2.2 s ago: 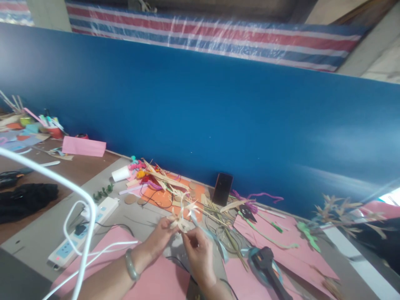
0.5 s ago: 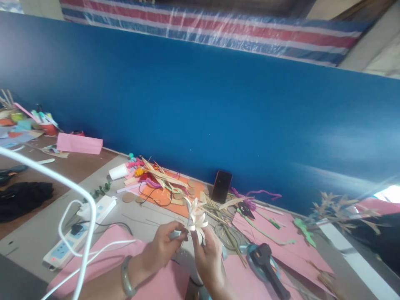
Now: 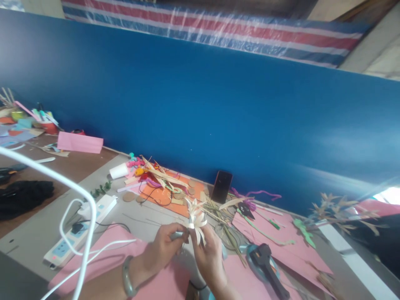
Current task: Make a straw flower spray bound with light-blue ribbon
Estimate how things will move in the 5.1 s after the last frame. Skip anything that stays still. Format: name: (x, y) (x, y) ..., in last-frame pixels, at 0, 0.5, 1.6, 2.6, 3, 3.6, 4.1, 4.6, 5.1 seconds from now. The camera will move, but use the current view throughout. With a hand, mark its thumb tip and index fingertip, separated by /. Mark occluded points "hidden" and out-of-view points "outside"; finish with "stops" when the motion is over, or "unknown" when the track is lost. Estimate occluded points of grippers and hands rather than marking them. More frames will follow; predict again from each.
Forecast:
straw flower spray with light-blue ribbon: (195, 221) (196, 220) (185, 212) (181, 207) (179, 209) (175, 210) (184, 205) (182, 205) (177, 205)
left hand: (188, 234)/(188, 240) (189, 235)/(189, 239) (182, 219)/(182, 224) (175, 226)/(180, 210) (182, 225)/(181, 219) (183, 223)/(181, 223) (181, 216)/(182, 225) (179, 222)/(182, 215) unknown
right hand: (195, 230)/(190, 229) (193, 228)/(192, 235) (180, 227)/(178, 237) (187, 224)/(186, 231) (184, 227)/(184, 233) (183, 228)/(186, 235) (189, 221)/(187, 230) (189, 225)/(188, 228) (190, 229)/(188, 232)

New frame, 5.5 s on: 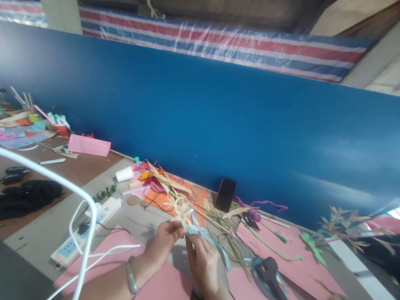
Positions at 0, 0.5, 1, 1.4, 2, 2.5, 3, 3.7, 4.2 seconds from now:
straw flower spray with light-blue ribbon: (181, 214) (189, 215) (182, 211) (184, 210) (181, 210) (183, 210) (178, 210) (187, 210) (196, 216)
left hand: (190, 228)/(184, 233) (190, 231)/(188, 230) (187, 224)/(184, 229) (187, 227)/(185, 231) (187, 230)/(181, 231) (187, 226)/(185, 225) (186, 225)/(184, 220) (183, 222)/(182, 215) (180, 221)/(179, 216)
right hand: (190, 240)/(186, 245) (190, 230)/(188, 231) (195, 228)/(195, 235) (194, 229)/(193, 234) (193, 230)/(194, 238) (193, 230)/(193, 236) (194, 230)/(195, 238) (193, 230)/(196, 235) (193, 230)/(193, 232)

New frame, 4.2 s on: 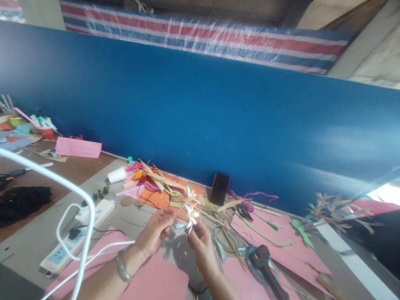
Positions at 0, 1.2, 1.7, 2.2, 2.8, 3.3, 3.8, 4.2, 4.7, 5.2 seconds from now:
straw flower spray with light-blue ribbon: (189, 212) (188, 220) (189, 221) (190, 220) (191, 221) (192, 224) (189, 220) (189, 216) (186, 214) (184, 216)
left hand: (174, 217)/(173, 213) (183, 227)/(180, 230) (185, 230)/(182, 232) (185, 232)/(180, 231) (185, 236)/(181, 234) (186, 240)/(183, 238) (186, 236)/(184, 237) (183, 232)/(179, 232) (181, 225)/(181, 228) (182, 225)/(179, 232)
right hand: (187, 225)/(187, 227) (187, 228)/(189, 227) (187, 227)/(188, 231) (190, 227)/(192, 226) (192, 226)/(193, 228) (193, 228)/(195, 231) (187, 232)/(190, 234) (183, 230)/(183, 233) (181, 229)/(180, 236) (182, 229)/(183, 241)

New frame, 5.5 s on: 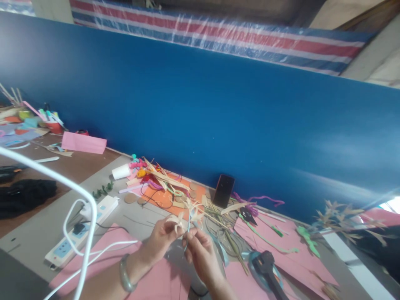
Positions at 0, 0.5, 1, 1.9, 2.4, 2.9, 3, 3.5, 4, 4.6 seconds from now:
straw flower spray with light-blue ribbon: (187, 219) (185, 226) (186, 223) (186, 223) (185, 228) (187, 226) (187, 226) (189, 220) (193, 219) (192, 218)
left hand: (185, 227)/(181, 239) (186, 235)/(185, 247) (183, 232)/(182, 241) (186, 232)/(184, 244) (187, 241)/(188, 251) (186, 237)/(188, 252) (185, 236)/(187, 247) (184, 228)/(183, 233) (190, 233)/(192, 227) (188, 226)/(184, 233)
right hand: (188, 232)/(187, 242) (188, 237)/(189, 247) (186, 235)/(188, 244) (188, 236)/(190, 244) (189, 243)/(187, 247) (187, 241)/(187, 248) (187, 240)/(188, 248) (185, 233)/(186, 239) (190, 231)/(191, 236) (191, 227)/(193, 235)

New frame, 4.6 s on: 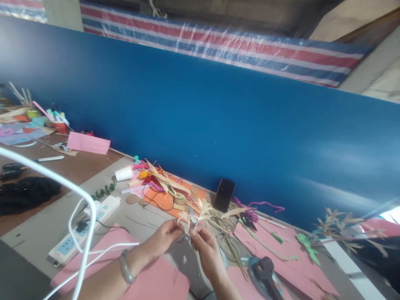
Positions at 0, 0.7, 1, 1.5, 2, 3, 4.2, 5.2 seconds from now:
straw flower spray with light-blue ribbon: (193, 221) (194, 221) (194, 222) (192, 223) (189, 224) (180, 213) (170, 212) (177, 211)
left hand: (189, 228)/(185, 235) (188, 240)/(186, 244) (188, 241)/(185, 243) (190, 234)/(185, 243) (186, 234)/(188, 239) (182, 226)/(179, 232) (176, 219)/(173, 225) (179, 218)/(176, 227)
right hand: (192, 230)/(194, 238) (191, 232)/(194, 243) (192, 230)/(192, 241) (191, 232)/(187, 239) (194, 229)/(187, 233) (180, 246)/(188, 228) (194, 233)/(196, 249) (200, 230)/(197, 230)

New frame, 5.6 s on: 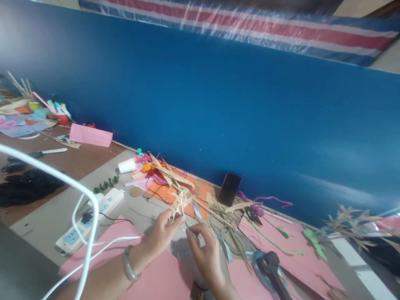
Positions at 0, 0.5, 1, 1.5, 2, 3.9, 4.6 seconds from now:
straw flower spray with light-blue ribbon: (182, 207) (178, 205) (182, 204) (185, 208) (185, 209) (190, 210) (192, 210)
right hand: (189, 232)/(191, 235) (192, 231)/(192, 239) (191, 230)/(191, 238) (189, 228)/(190, 239) (193, 227)/(192, 235) (195, 225)/(195, 230) (198, 223)/(198, 228)

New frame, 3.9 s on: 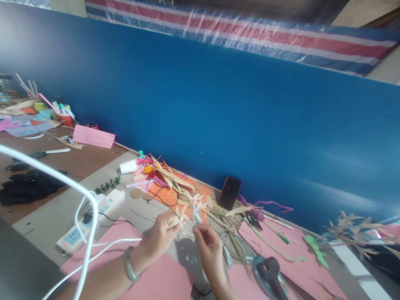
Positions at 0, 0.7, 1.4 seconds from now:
straw flower spray with light-blue ribbon: (190, 212) (193, 213) (198, 212)
right hand: (195, 228)/(195, 232) (198, 226)/(198, 231) (207, 223)/(205, 232)

